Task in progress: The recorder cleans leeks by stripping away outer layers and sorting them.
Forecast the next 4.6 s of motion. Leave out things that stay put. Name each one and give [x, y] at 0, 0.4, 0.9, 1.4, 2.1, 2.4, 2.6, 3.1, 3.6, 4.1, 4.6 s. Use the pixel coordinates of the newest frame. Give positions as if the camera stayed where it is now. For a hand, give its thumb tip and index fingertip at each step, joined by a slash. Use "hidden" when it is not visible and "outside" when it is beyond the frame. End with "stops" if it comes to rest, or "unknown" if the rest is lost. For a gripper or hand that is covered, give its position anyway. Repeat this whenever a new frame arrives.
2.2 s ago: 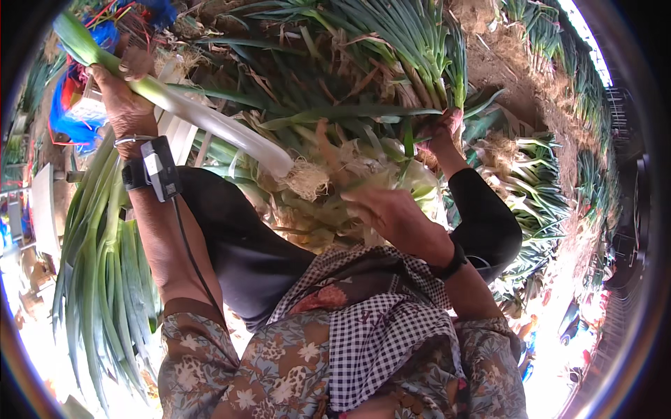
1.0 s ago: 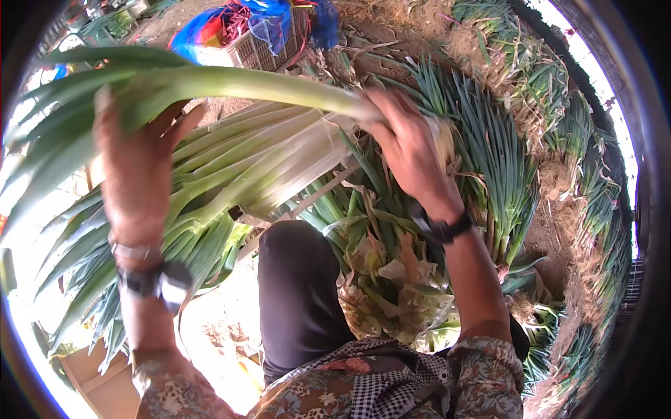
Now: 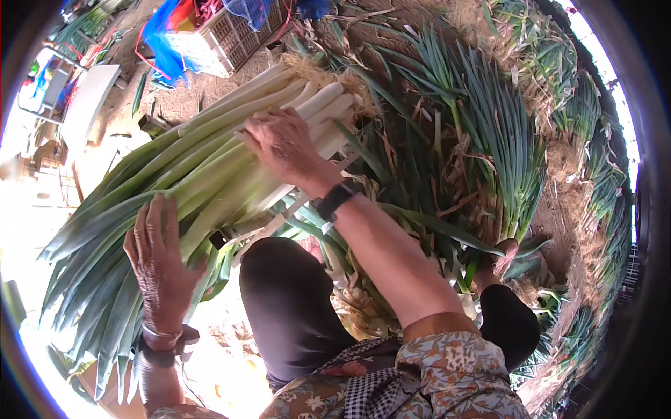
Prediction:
leek with white stalk and green leaves: [218, 168] [210, 171] [205, 169] [224, 183] [206, 182] [209, 189] [209, 189] [209, 189] hidden hidden hidden
left hand: [196, 256]/[169, 200] [178, 251]/[158, 183] [190, 236]/[166, 167] [203, 257]/[191, 180] [175, 217]/[178, 182] [194, 241]/[186, 197] [202, 255]/[183, 194] [201, 252]/[185, 193] [185, 231]/[175, 182] [331, 247]/[343, 205] [465, 285]/[475, 254]
right hand: [242, 136]/[252, 132] [235, 144]/[241, 141] [252, 118]/[264, 117] [271, 135]/[275, 133] [268, 125]/[272, 121] [265, 126]/[269, 121] [262, 126]/[265, 120] [288, 120]/[293, 120] [334, 151]/[333, 148] [397, 284]/[401, 279] [401, 287]/[395, 283]

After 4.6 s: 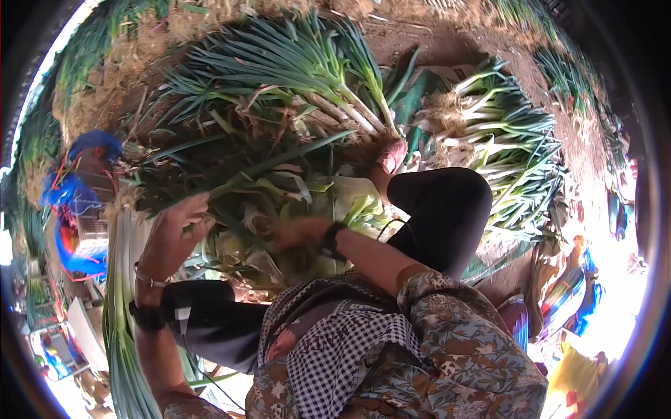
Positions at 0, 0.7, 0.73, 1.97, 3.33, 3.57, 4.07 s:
leek with white stalk and green leaves: [338, 88] [334, 93] [334, 91] [190, 189] [182, 192] [187, 184] [204, 171]
left hand: [203, 229]/[199, 202] [224, 227]/[223, 207] [225, 227]/[224, 206] [120, 168]/[135, 151] [101, 191]/[114, 168] [117, 183]/[125, 167] [152, 186]/[171, 160]
right hand: [274, 249]/[273, 249] [366, 131]/[373, 127] [365, 130]/[371, 126] [251, 276]/[244, 253] [298, 232]/[294, 222] [238, 235]/[234, 221] [245, 228]/[248, 218]

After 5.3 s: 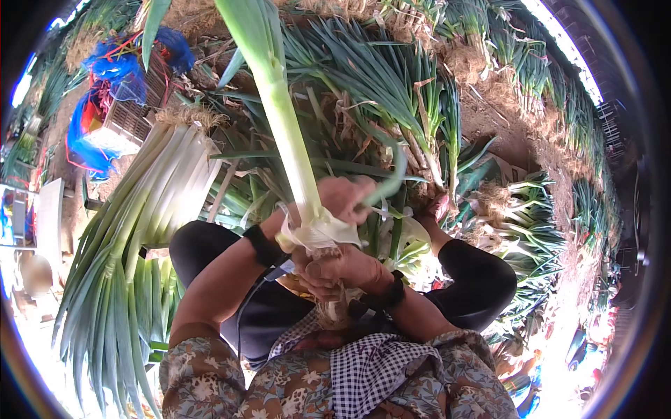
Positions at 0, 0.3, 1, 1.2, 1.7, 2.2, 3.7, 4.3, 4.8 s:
leek with white stalk and green leaves: [279, 110] [272, 111] [249, 114] [243, 115] [183, 110] [216, 107] [202, 115] [227, 132] [212, 116]
left hand: [366, 210]/[365, 195] [235, 87]/[289, 85] [201, 81]/[279, 76] [192, 102]/[277, 86] [129, 101]/[194, 61] [171, 85]/[216, 59] [165, 81]/[189, 79] [210, 88]/[231, 92] [190, 79]/[216, 79]
right hand: [308, 275]/[304, 270] [300, 253]/[289, 226] [314, 173]/[315, 172] [342, 227]/[342, 217] [369, 245]/[365, 227] [282, 190]/[295, 171] [340, 243]/[342, 225] [282, 258]/[293, 242] [331, 249]/[334, 239]

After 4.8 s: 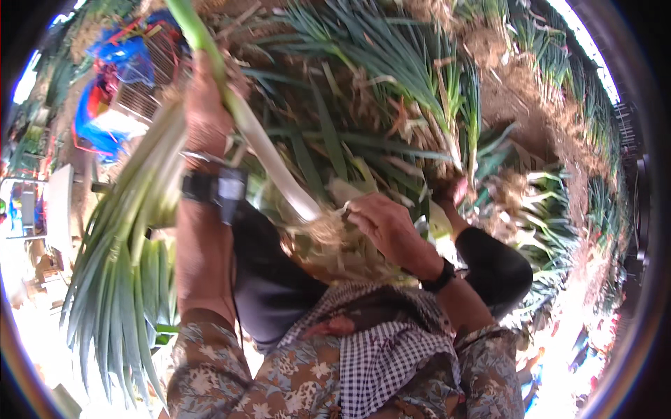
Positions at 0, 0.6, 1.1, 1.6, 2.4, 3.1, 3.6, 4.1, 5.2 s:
leek with white stalk and green leaves: [225, 89] [266, 87] [301, 95] [569, 149] hidden hidden hidden hidden hidden
leek with white stalk and green leaves: hidden hidden hidden hidden [428, 113] [412, 102] [358, 73] [279, 126] [267, 95]
left hand: [201, 52]/[229, 51] [279, 62]/[261, 56] [312, 59]/[306, 60] [465, 155]/[465, 144] [349, 144]/[350, 145] [351, 161]/[353, 161] [329, 91]/[328, 95] [246, 57]/[280, 59] [209, 60]/[250, 48]
right hand: [349, 231]/[353, 220] [392, 222]/[384, 216] [366, 197]/[373, 171] [526, 168]/[523, 172] [450, 154]/[457, 153] [430, 152]/[438, 151] [386, 150]/[393, 149] [315, 222]/[321, 217] [331, 199]/[332, 175]

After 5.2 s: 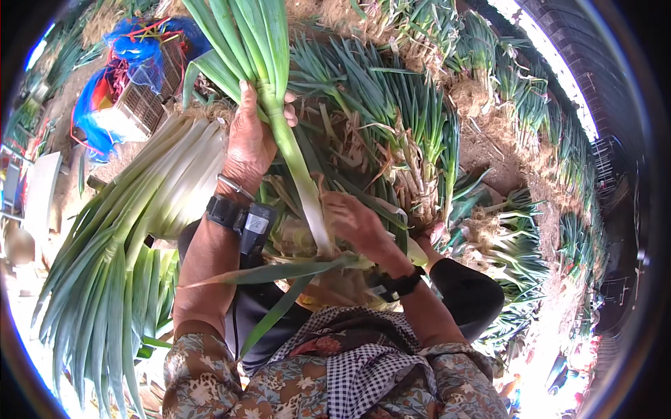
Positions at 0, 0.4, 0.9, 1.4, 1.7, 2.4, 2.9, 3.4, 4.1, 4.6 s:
leek with white stalk and green leaves: [281, 128] [325, 128] [331, 126] [357, 125] [352, 126] [334, 121] [353, 124] [339, 115] [332, 117] [321, 126]
left hand: [244, 84]/[280, 82] [326, 118]/[314, 98] [326, 115]/[316, 108] [361, 189]/[365, 177] [334, 137]/[316, 112] [344, 128]/[332, 111] [354, 197]/[354, 183] [350, 121]/[339, 98] [329, 104]/[348, 111] [326, 126]/[340, 103]
right hand: [327, 228]/[329, 207] [325, 234]/[322, 230] [336, 233]/[335, 224] [345, 216]/[356, 207] [347, 214]/[359, 203] [322, 222]/[330, 215] [333, 225]/[333, 217] [325, 215]/[332, 210] [329, 221]/[338, 212] [321, 220]/[330, 213]

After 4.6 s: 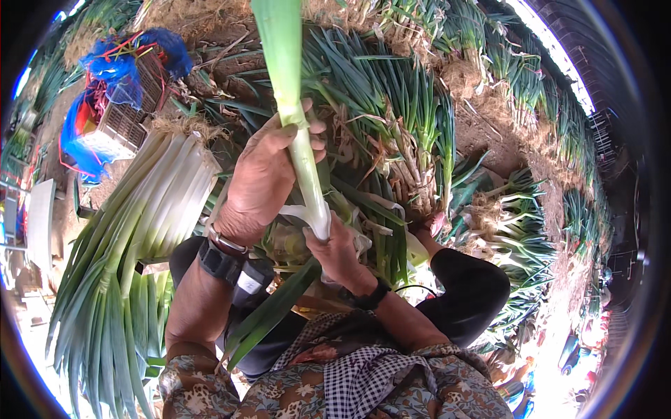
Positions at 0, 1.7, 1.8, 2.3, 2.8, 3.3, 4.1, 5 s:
leek with white stalk and green leaves: [296, 131] [348, 107] [337, 103] [319, 101] [272, 140] [200, 145] [211, 127] [198, 128]
left hand: [291, 136]/[310, 105] [302, 139]/[298, 119] [326, 146]/[317, 129] [269, 114]/[278, 101] [242, 101]/[298, 115] [142, 97]/[199, 86] [181, 88]/[178, 76] [166, 100]/[202, 76]
right hand: [308, 229]/[316, 222] [318, 211]/[319, 212] [314, 206]/[316, 206] [300, 216]/[308, 198] [304, 190]/[287, 195] [309, 267]/[308, 245] [298, 197]/[304, 175] [281, 254]/[296, 237]

